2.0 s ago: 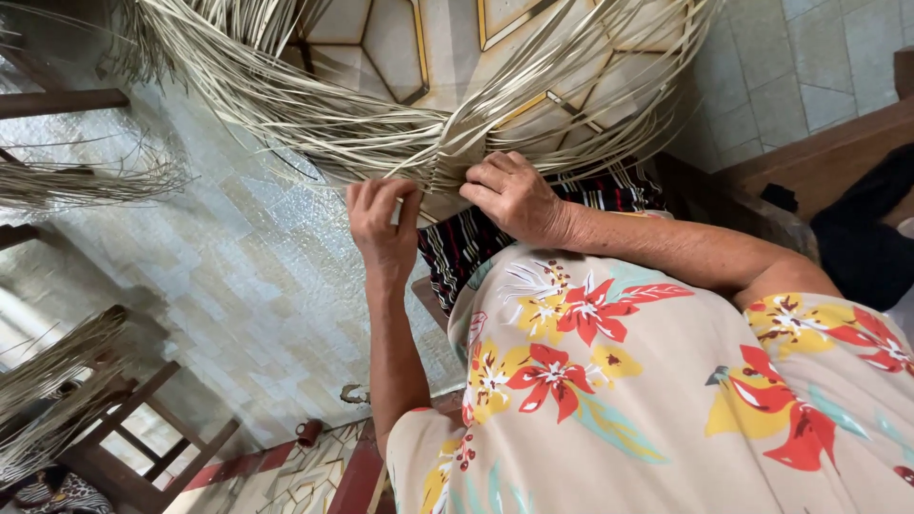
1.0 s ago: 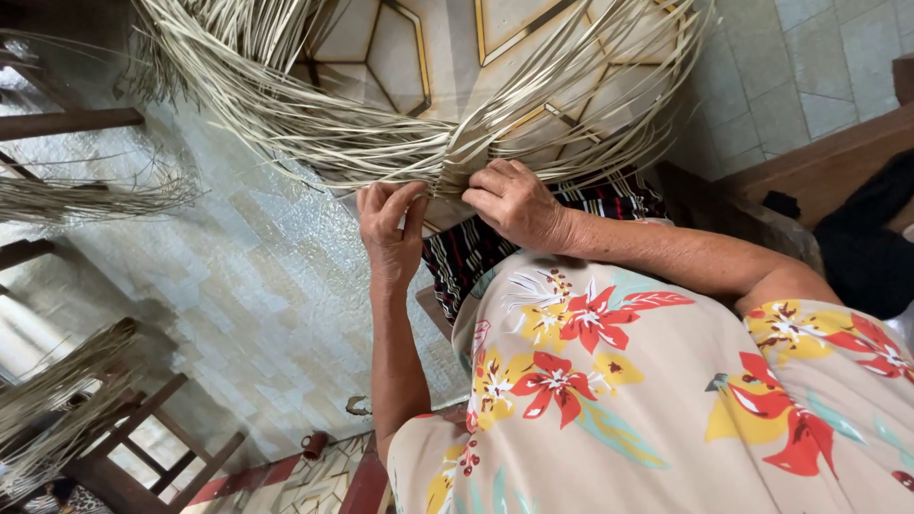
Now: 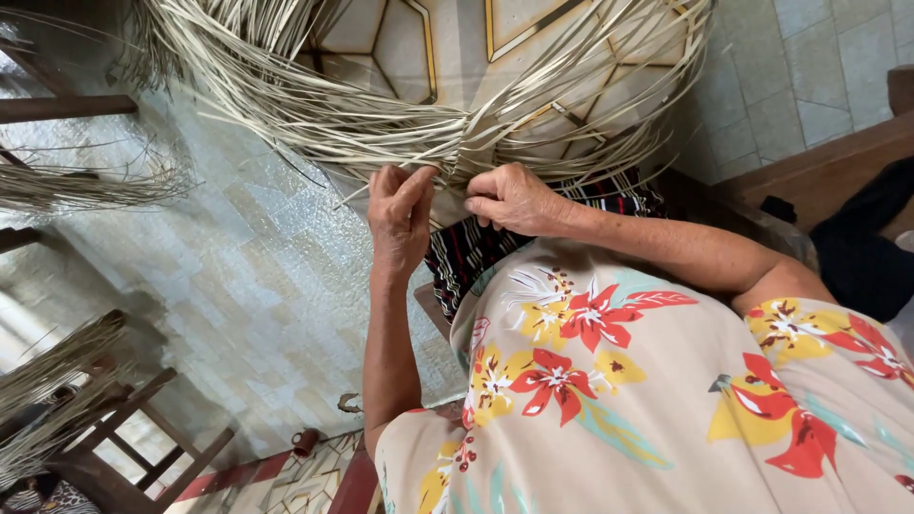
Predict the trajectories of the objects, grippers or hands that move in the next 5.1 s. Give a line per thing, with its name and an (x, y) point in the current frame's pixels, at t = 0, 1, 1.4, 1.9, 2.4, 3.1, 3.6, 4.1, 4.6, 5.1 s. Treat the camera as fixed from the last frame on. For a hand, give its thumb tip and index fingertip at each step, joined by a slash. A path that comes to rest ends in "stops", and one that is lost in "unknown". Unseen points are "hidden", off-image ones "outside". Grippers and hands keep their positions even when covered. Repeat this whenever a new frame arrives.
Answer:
left hand: (429, 184)/(436, 171) (437, 181)/(434, 185) (439, 188)/(437, 185) (430, 190)/(434, 187) (434, 192)/(439, 196) (441, 191)/(440, 192) (444, 186)/(442, 187) (444, 182)/(449, 188) (427, 181)/(433, 194) (445, 193)/(430, 191)
right hand: (470, 205)/(462, 208) (468, 204)/(463, 210) (462, 208)/(461, 212) (449, 180)/(425, 176) unknown

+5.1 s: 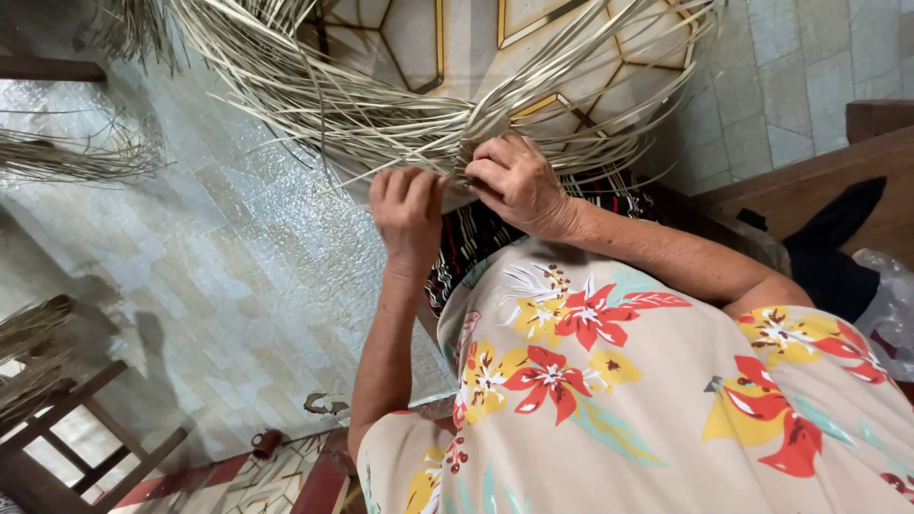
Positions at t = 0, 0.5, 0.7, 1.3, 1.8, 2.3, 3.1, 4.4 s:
left hand: (450, 177)/(434, 174) (444, 176)/(441, 175) (445, 175)/(444, 173) (438, 163)/(436, 169) (444, 167)/(445, 165) (450, 163)/(450, 163) (456, 162)/(456, 161) (457, 165)/(452, 170)
right hand: (468, 184)/(468, 174) (471, 179)/(467, 178) (468, 176)/(463, 176) (437, 164)/(439, 157) (442, 187)/(449, 180) (465, 180)/(474, 176) (465, 180)/(477, 196) (484, 189)/(468, 180)

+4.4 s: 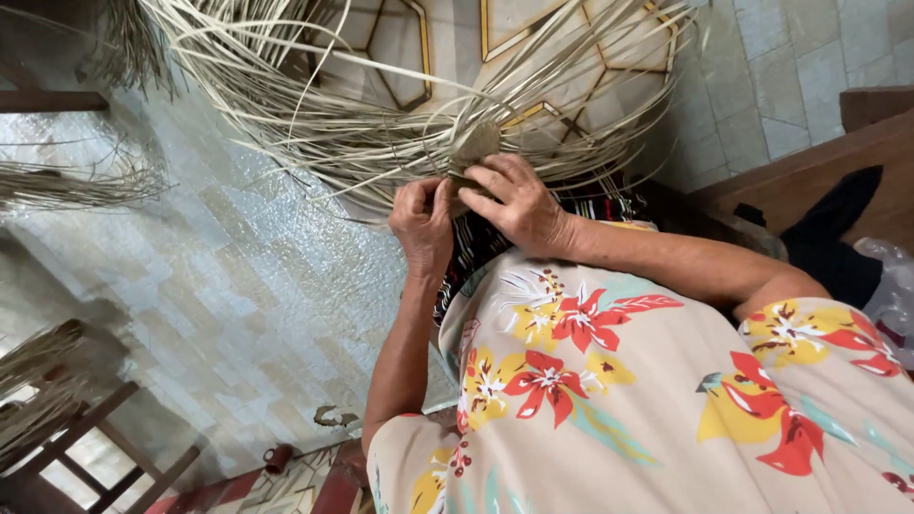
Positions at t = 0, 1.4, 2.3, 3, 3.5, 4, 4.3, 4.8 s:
left hand: (446, 178)/(442, 183) (435, 168)/(435, 175) (439, 192)/(443, 181) (433, 209)/(426, 201) (442, 188)/(439, 188) (440, 180)/(442, 182) (432, 188)/(434, 192) (431, 177)/(432, 177)
right hand: (475, 200)/(458, 193) (437, 210)/(428, 208) (459, 188)/(452, 195) (447, 197)/(431, 192) (457, 180)/(457, 178) (489, 173)/(485, 170) (681, 83)/(737, 40) (488, 184)/(480, 164)

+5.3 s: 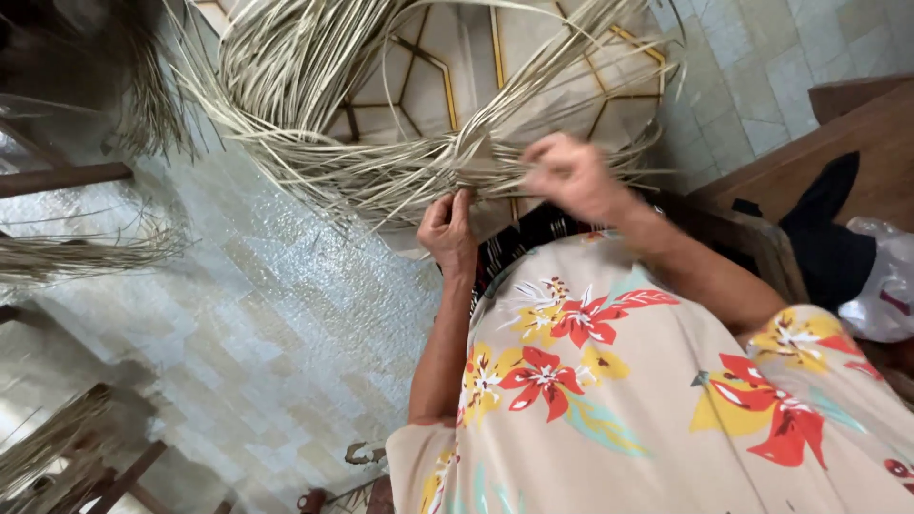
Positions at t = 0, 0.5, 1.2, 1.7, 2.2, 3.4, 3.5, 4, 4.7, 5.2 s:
left hand: (461, 187)/(460, 193) (461, 197)/(459, 207) (459, 203)/(457, 200) (453, 202)/(454, 197) (462, 196)/(454, 202) (464, 204)/(454, 194) (456, 205)/(445, 199) (465, 213)/(454, 202) (460, 207)/(457, 207) (458, 207)/(458, 210)
right hand: (531, 182)/(546, 182) (595, 142)/(602, 106) (479, 198)/(485, 185) (475, 195)/(477, 183) (479, 193)/(477, 181) (471, 209)/(467, 191) (472, 208)/(468, 191) (473, 211)/(475, 202) (475, 218)/(483, 226) (462, 202)/(440, 194)

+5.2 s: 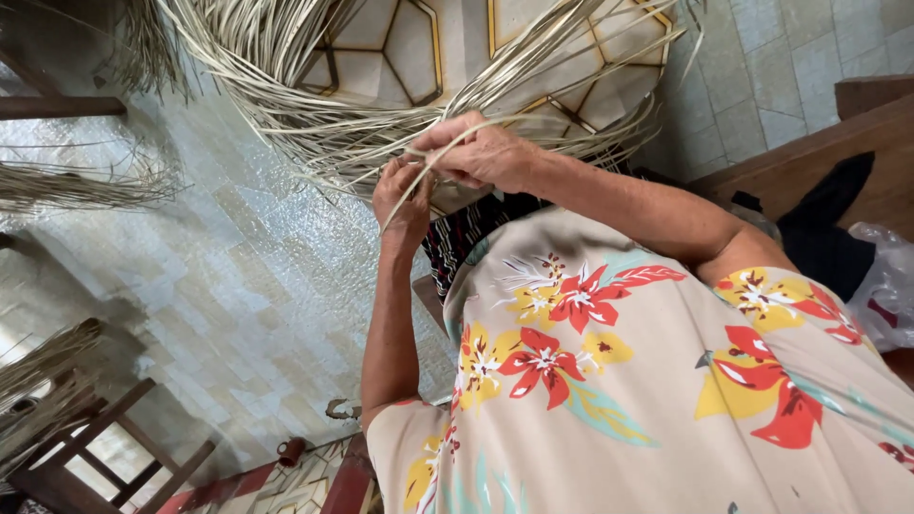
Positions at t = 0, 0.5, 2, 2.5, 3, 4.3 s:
right hand: (432, 162)/(410, 151) (425, 157)/(425, 155) (455, 172)/(458, 165) (462, 163)/(444, 159) unknown

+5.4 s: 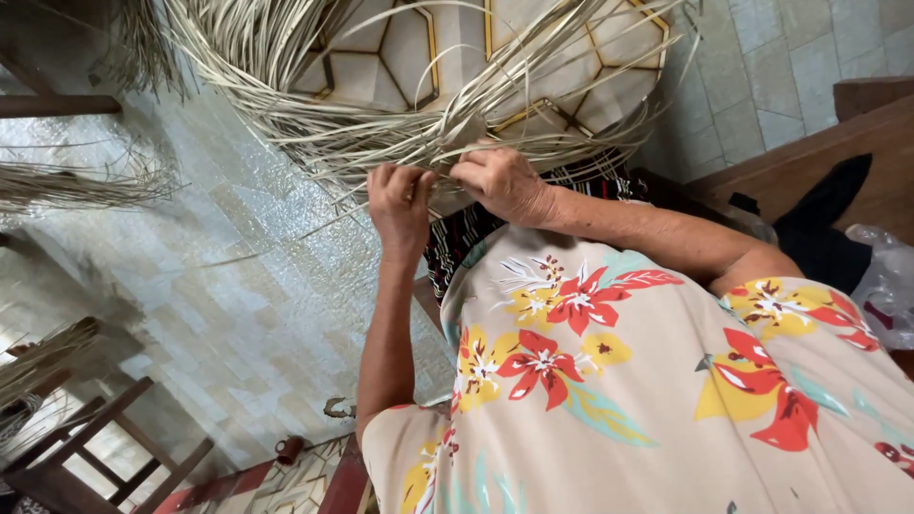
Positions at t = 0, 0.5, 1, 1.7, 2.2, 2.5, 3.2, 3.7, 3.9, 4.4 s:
left hand: (431, 172)/(423, 176) (424, 172)/(425, 167) (429, 170)/(432, 171) (437, 169)/(436, 164) (437, 174)/(437, 176) (434, 169)/(436, 172) (440, 170)/(442, 167) (442, 167)/(444, 164) (443, 167)/(443, 162) (435, 163)/(438, 168)
right hand: (456, 179)/(456, 179) (423, 163)/(415, 159) (428, 179)/(430, 179) (447, 181)/(454, 184) (427, 149)/(409, 151) (434, 175)/(442, 175) (476, 171)/(479, 174) (452, 170)/(474, 174) (457, 183)/(461, 178) (459, 163)/(434, 156)

